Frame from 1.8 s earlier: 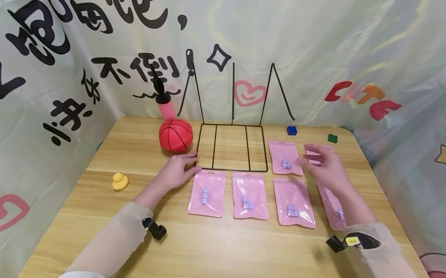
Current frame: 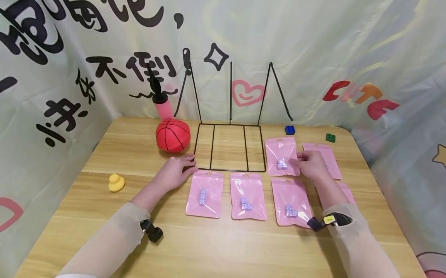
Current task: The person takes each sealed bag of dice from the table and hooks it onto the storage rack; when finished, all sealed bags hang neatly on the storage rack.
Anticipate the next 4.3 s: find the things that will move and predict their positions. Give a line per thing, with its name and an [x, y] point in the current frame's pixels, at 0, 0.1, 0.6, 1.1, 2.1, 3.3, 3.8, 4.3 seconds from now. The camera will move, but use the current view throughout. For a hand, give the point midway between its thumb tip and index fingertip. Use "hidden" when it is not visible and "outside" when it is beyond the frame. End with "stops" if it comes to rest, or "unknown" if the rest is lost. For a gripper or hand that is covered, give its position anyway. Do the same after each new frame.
pink sealed bag of dice: [282, 157] [283, 156] [285, 152] [286, 150] [286, 151] [284, 138] [283, 133] [280, 124]
right hand: [297, 159] [298, 159] [301, 156] [303, 156] [301, 158] [299, 146] [296, 141] [294, 134]

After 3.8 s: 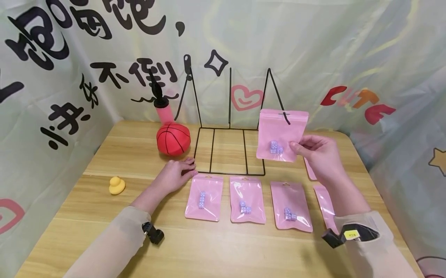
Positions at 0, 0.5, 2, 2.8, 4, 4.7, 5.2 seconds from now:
pink sealed bag of dice: [281, 136] [278, 127] [274, 111] [271, 106] stops
pink sealed bag of dice: [311, 171] [311, 171] [311, 171] [311, 171] [311, 171] [311, 171] [317, 165]
right hand: [294, 144] [292, 137] [291, 118] [301, 118] [334, 153] [340, 163] [340, 164]

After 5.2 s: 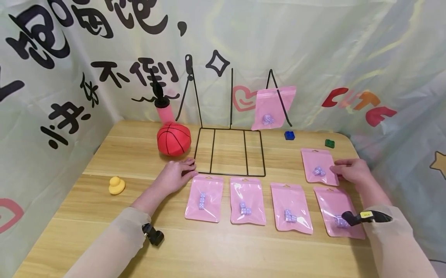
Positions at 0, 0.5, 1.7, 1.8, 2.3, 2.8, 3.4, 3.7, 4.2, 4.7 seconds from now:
pink sealed bag of dice: [320, 167] [321, 166] [315, 153] [314, 153] [305, 153] [297, 156] [290, 148] [287, 146] [283, 141] [279, 129]
right hand: [340, 166] [340, 165] [333, 157] [331, 156] [323, 157] [317, 160] [307, 154] [305, 151] [300, 146] [297, 134]

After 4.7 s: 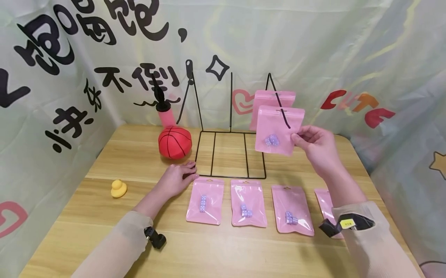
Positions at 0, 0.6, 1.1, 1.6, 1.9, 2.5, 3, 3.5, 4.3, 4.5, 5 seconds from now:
pink sealed bag of dice: [325, 210] [325, 210] [325, 210] [325, 210] [325, 210] [325, 210] [333, 211] [335, 203] [325, 174] [317, 167] [291, 159]
right hand: [296, 135] [298, 131] [315, 148] [335, 168] [347, 182] [360, 203] [357, 208] [358, 204] [348, 178] [340, 173] [312, 162]

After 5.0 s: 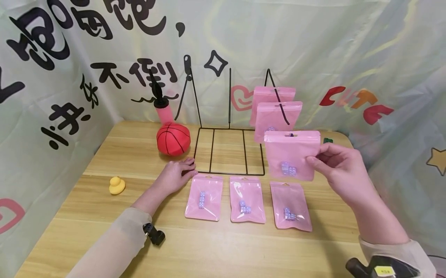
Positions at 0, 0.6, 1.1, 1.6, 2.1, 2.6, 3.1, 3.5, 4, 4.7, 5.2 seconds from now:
pink sealed bag of dice: [291, 156] [258, 151] [237, 148] [231, 142] [230, 128] [232, 117] [231, 114] stops
right hand: [312, 159] [279, 155] [258, 151] [250, 145] [248, 132] [248, 122] [248, 118] [252, 121] [261, 134] [287, 158] [307, 175]

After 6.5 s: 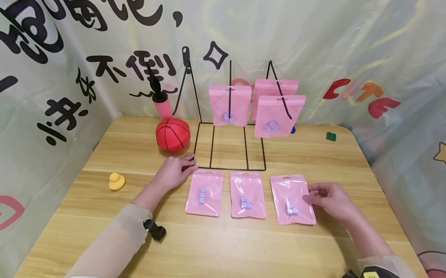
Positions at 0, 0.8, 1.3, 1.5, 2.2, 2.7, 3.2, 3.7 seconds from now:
pink sealed bag of dice: [293, 200] [293, 188] [291, 176] [285, 173] [256, 158] [235, 151] [224, 141] [222, 137]
right hand: [310, 197] [314, 187] [310, 173] [304, 170] [280, 157] [261, 151] [252, 144] [249, 141]

